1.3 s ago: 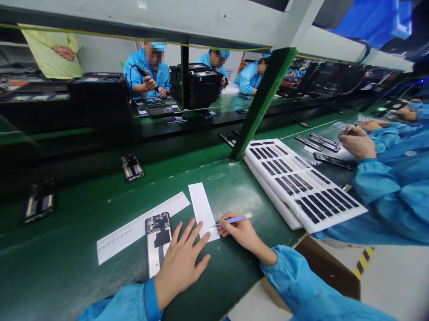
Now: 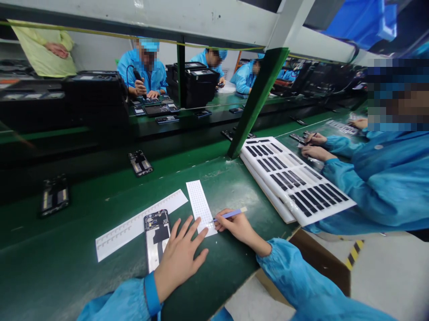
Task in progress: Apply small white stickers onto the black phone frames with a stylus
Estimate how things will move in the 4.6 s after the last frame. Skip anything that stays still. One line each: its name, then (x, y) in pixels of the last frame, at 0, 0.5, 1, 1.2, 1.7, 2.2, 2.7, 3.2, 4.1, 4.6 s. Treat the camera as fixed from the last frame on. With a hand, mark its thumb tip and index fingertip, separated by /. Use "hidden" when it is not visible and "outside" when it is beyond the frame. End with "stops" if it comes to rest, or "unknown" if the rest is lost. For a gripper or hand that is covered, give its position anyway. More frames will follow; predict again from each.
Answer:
purple tweezer-like stylus: (230, 214) (232, 215) (180, 212) (172, 214) (174, 214) (150, 210) (148, 213) (185, 250) (189, 266) (188, 271)
left hand: (203, 247)/(209, 229) (204, 247)/(209, 229) (145, 248)/(144, 234) (151, 250)/(145, 230) (151, 250)/(150, 229) (121, 242)/(122, 223) (125, 245)/(130, 227) (130, 276)/(138, 256) (144, 306)/(162, 281) (148, 308)/(158, 284)
right hand: (215, 216)/(215, 220) (218, 216)/(217, 217) (162, 219)/(167, 220) (153, 222)/(159, 222) (154, 223)/(159, 223) (134, 219)/(141, 219) (130, 225)/(136, 224) (164, 252)/(167, 251) (171, 273)/(170, 273) (169, 278)/(170, 274)

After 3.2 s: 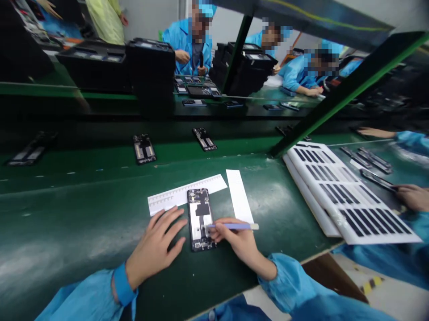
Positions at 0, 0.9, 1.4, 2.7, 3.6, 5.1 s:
purple tweezer-like stylus: (234, 226) (233, 241) (232, 245) (251, 177) (256, 175) (275, 212)
black phone frame: (200, 219) (200, 219) (200, 219) (219, 173) (228, 135) (228, 135)
black phone frame: (143, 148) (143, 148) (143, 148) (143, 148) (163, 130) (208, 212)
left hand: (179, 233)/(186, 219) (189, 260)/(206, 245) (193, 262)/(202, 246) (219, 192)/(219, 192) (172, 140)/(168, 140) (248, 242)/(250, 216)
right hand: (215, 222)/(213, 222) (216, 241)/(213, 241) (215, 245)/(213, 242) (245, 170)/(236, 172) (248, 169)/(240, 171) (262, 207)/(254, 211)

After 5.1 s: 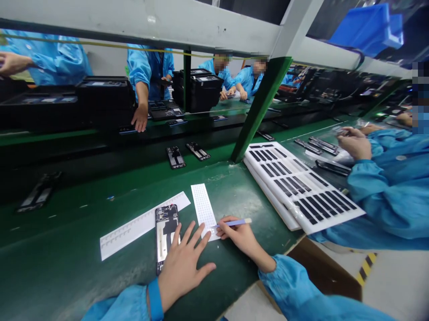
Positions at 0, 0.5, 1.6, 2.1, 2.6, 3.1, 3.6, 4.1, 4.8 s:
purple tweezer-like stylus: (234, 223) (235, 223) (184, 210) (182, 211) (180, 207) (151, 218) (152, 218) (200, 266) (198, 263)
left hand: (213, 264)/(213, 233) (213, 263)/(212, 233) (161, 241)/(157, 222) (163, 241)/(160, 220) (146, 241)/(146, 221) (127, 249)/(129, 234) (127, 249)/(128, 234) (157, 294)/(166, 277) (157, 293)/(169, 269)
right hand: (219, 222)/(218, 226) (219, 221)/(218, 226) (167, 213)/(171, 214) (164, 213)/(169, 216) (160, 207)/(165, 209) (134, 225)/(137, 228) (133, 223)/(139, 223) (179, 265)/(180, 264) (178, 263)/(178, 261)

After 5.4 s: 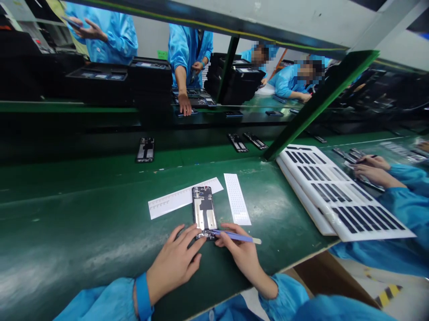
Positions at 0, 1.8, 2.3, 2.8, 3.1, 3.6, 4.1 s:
purple tweezer-like stylus: (237, 236) hidden hidden (242, 186) (258, 183) (266, 209) (266, 213)
black phone frame: (204, 212) hidden (206, 137) (220, 138) stops
black phone frame: (145, 150) (145, 150) (145, 150) (164, 168) (177, 181) (210, 210) (203, 213)

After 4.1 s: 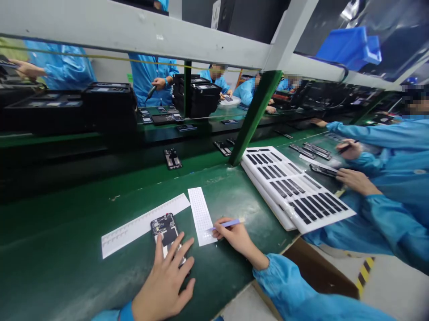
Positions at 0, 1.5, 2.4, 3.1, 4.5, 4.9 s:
purple tweezer-like stylus: (229, 224) (207, 215) (179, 217) (193, 199) (186, 193) (150, 214)
black phone frame: (168, 238) (169, 257) stops
left hand: (190, 272)/(195, 261) (165, 258)/(165, 240) (165, 260)/(158, 233) (164, 260)/(161, 236) (116, 245)/(126, 229) (122, 246)/(129, 229)
right hand: (214, 223)/(214, 227) (192, 218)/(193, 220) (165, 223)/(168, 226) (180, 196)/(183, 200) (166, 200)/(170, 202) (132, 225)/(136, 227)

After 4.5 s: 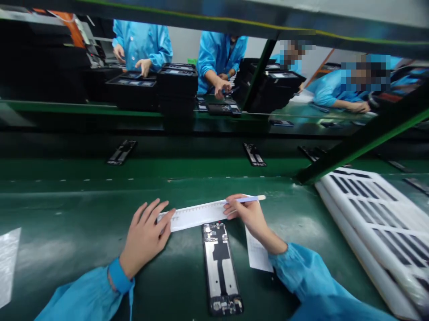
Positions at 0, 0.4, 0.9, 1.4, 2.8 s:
purple tweezer-like stylus: (247, 199) (201, 205) (202, 204) (272, 307) (266, 316)
left hand: (169, 224)/(178, 212) (172, 226)/(179, 212) (171, 225)/(178, 211) (206, 313)/(217, 296) outside/(225, 309)
right hand: (224, 199)/(224, 201) (184, 211)/(185, 212) (183, 208)/(186, 209) (248, 299)/(244, 297) (243, 317)/(238, 309)

